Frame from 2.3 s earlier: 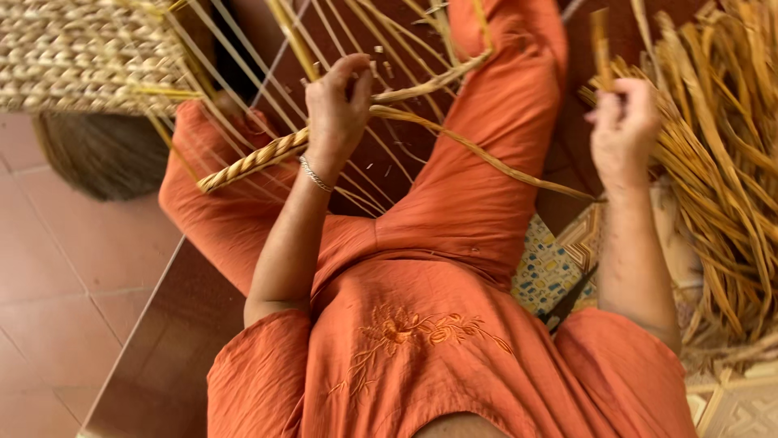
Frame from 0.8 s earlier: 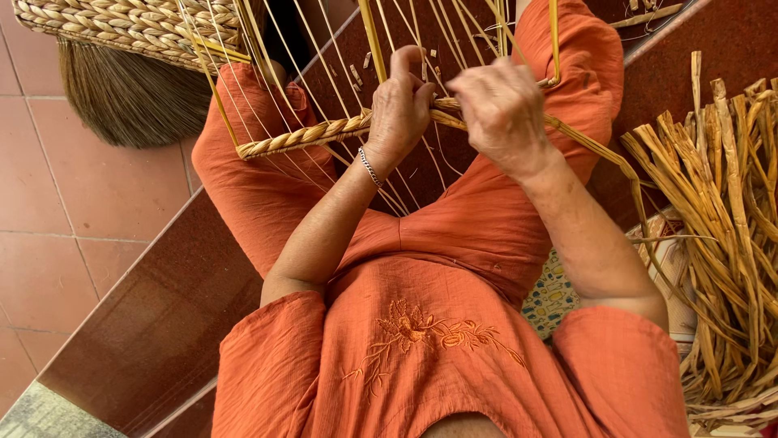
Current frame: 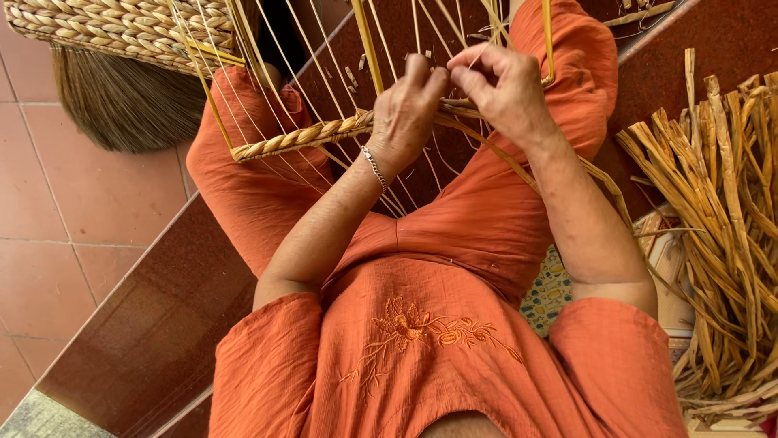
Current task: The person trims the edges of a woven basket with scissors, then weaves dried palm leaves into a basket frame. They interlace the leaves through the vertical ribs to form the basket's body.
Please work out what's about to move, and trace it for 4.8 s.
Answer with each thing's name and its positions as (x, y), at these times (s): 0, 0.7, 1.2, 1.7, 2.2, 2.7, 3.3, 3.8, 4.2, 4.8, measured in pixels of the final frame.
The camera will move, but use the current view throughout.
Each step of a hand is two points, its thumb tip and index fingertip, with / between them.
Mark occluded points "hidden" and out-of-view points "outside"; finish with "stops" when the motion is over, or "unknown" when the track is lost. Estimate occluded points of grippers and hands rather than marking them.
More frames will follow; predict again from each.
yellow wire basket frame with ribs: (370, 61) (367, 64) (364, 68) (362, 74) (387, 69) (383, 75) (377, 69) (373, 68) (366, 65) (365, 63)
dried palm leaf strip: (598, 176) (601, 49) (597, 137) (491, 145) (551, 162) (598, 192) (553, 183) (523, 178) (523, 174) (604, 195)
dried palm leaf strip: hidden hidden hidden hidden (676, 185) (631, 169) (617, 157) (619, 176) (624, 169) (625, 168)
left hand: (424, 81)/(433, 69) (444, 126)/(447, 100) (430, 106)/(430, 102) (420, 68)/(423, 61) (441, 91)/(438, 79) (445, 113)/(439, 114) (450, 93)/(440, 92) (437, 89)/(438, 80) (461, 72)/(456, 80) (469, 78)/(459, 83)
right hand: (459, 67)/(456, 57) (482, 66)/(490, 65) (455, 100)/(474, 96) (519, 168)/(513, 167) (651, 143)/(654, 143) (473, 107)/(486, 111) (467, 103)/(478, 99) (479, 106)/(477, 94) (478, 99)/(483, 72) (488, 129)/(496, 115)

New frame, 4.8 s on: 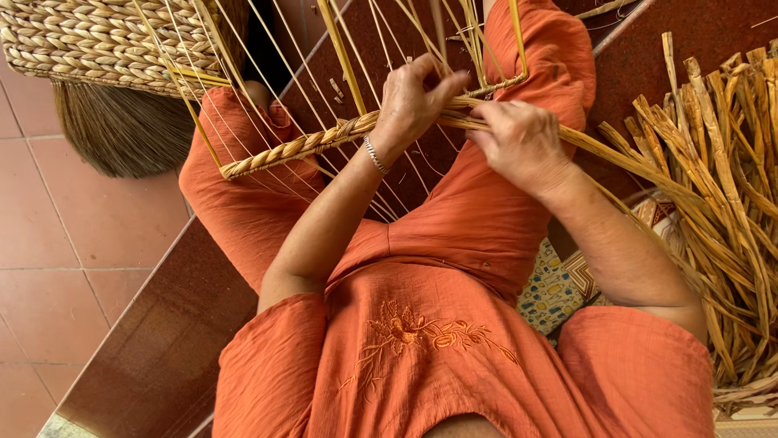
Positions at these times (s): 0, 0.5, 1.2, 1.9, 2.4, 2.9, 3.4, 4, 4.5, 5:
yellow wire basket frame with ribs: (348, 73) (334, 79) (331, 74) (331, 75) (320, 73) (326, 71) (321, 71) (314, 70) (317, 75) (323, 75)
dried palm leaf strip: (596, 185) (582, 142) (542, 176) (596, 162) (592, 153) (494, 109) (500, 82) (512, 61) (591, 86) (493, 132)
dried palm leaf strip: (614, 156) (585, 64) (588, 93) (602, 159) (615, 132) (624, 132) (635, 97) (681, 54) (628, 68) (650, 134)
left hand: (451, 80)/(442, 85) (446, 122)/(443, 102) (433, 105)/(428, 103) (422, 65)/(393, 16) (416, 58)/(411, 56) (412, 53)/(377, 13) (425, 94)/(435, 74) (440, 91)/(437, 80) (434, 95)/(430, 92) (436, 71)/(428, 52)
right hand: (473, 127)/(480, 114) (444, 80)/(458, 77) (445, 88)/(479, 88) (483, 124)/(500, 105) (485, 123)/(489, 114) (486, 120)/(487, 102) (517, 77)/(520, 74) (511, 71)/(534, 57) (444, 85)/(473, 75) (487, 111)/(495, 123)

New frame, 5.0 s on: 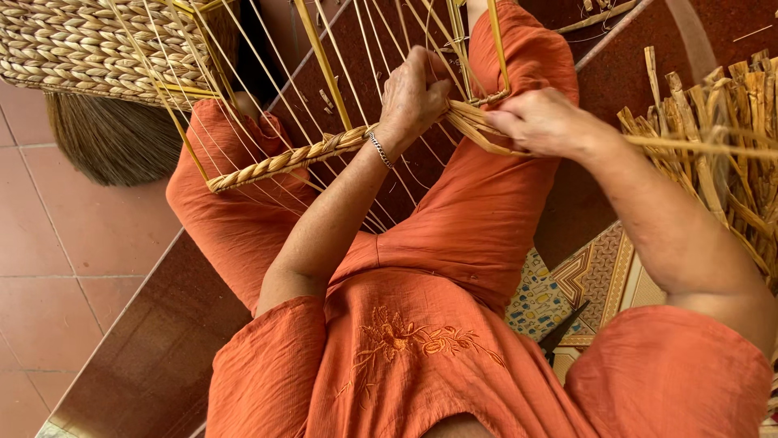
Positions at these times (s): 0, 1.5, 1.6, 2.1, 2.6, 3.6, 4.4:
yellow wire basket frame with ribs: (331, 83) (322, 82) (321, 83) (317, 87) (327, 82) (325, 86) (312, 89)
dried palm leaf strip: (656, 142) (659, 55) (651, 41) (656, 49) (662, 133) (685, 45) (684, 70)
left hand: (442, 79)/(434, 61) (460, 132)/(466, 100) (469, 133)/(460, 111) (456, 111)/(449, 105) (455, 79)/(445, 52) (477, 118)/(484, 97) (471, 107)/(469, 103)
right hand: (493, 119)/(500, 131) (496, 72)/(511, 76) (507, 64)/(521, 69) (473, 94)/(492, 81) (500, 107)/(513, 111) (532, 56)/(542, 55) (485, 96)/(508, 85)

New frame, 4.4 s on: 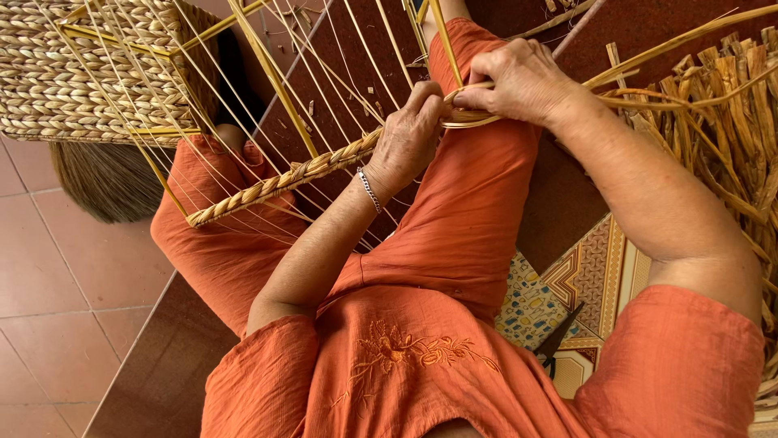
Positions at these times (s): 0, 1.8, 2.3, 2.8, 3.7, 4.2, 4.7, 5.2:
yellow wire basket frame with ribs: (292, 107) (294, 101) (288, 104) (290, 104) (293, 99) (301, 103) (313, 93) (303, 100)
dried palm leaf strip: (638, 60) (560, 92) (429, 16) (420, 7) (485, 17) (524, 66) (513, 22) (348, 16)
left hand: (444, 111)/(441, 108) (446, 106)/(464, 79) (437, 75)/(419, 52) (449, 63)/(442, 75) (463, 59)/(446, 74) (438, 86)/(441, 76) (477, 89)/(471, 47) (436, 53)/(446, 60)
right hand: (457, 100)/(479, 88) (596, 77)/(597, 80) (472, 17)/(460, 8) (461, 42)/(460, 45) (578, 40)/(557, 61) (589, 17)/(577, 26) outside (537, 56)/(530, 52)

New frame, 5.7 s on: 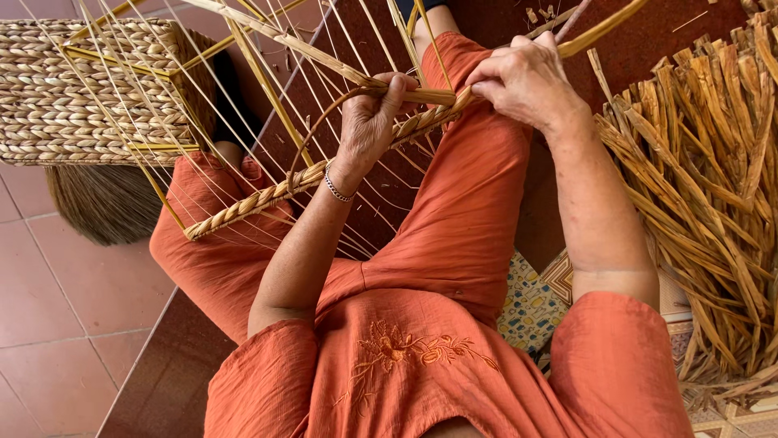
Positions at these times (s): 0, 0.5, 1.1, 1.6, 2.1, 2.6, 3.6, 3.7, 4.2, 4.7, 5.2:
dried palm leaf strip: (322, 58) (352, 195) (294, 86) (293, 113) (300, 84) (354, 51) (361, 47) (366, 45) (301, 79) hidden hidden
left hand: (400, 84)/(413, 84) (449, 174)/(464, 160) (443, 69)/(412, 42) (389, 142)/(410, 145) (393, 159)/(381, 126) (436, 107)/(426, 103) (417, 110)/(419, 97) (421, 82)/(416, 60) (425, 127)/(421, 96) (381, 160)/(390, 149) (421, 178)/(453, 157)
right hand: (472, 88)/(471, 87) (454, 91)/(450, 77) (447, 73)/(447, 62) (435, 78)/(441, 65) (433, 110)/(436, 102) (440, 106)/(443, 104) (448, 95)/(441, 94) (446, 94)/(442, 99) (435, 92)/(436, 98) (435, 85)/(442, 95) (426, 72)/(419, 83)

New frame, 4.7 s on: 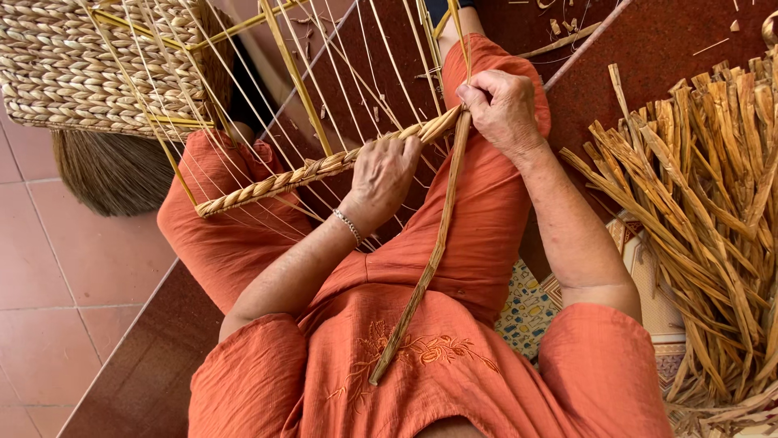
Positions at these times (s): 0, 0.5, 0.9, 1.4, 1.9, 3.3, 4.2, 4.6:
left hand: (395, 151)/(406, 142) (434, 174)/(470, 156) (411, 93)/(415, 79) (408, 102)/(433, 111) (390, 117)/(394, 118) (347, 245)/(350, 230) (370, 92)/(377, 86) (420, 90)/(411, 89)
right hand: (461, 83)/(466, 94) (454, 69)/(445, 78) (448, 103)/(441, 94) (452, 93)/(449, 88) (452, 88)/(454, 99) (455, 72)/(460, 76) (439, 109)/(434, 106) (438, 110)/(438, 111)

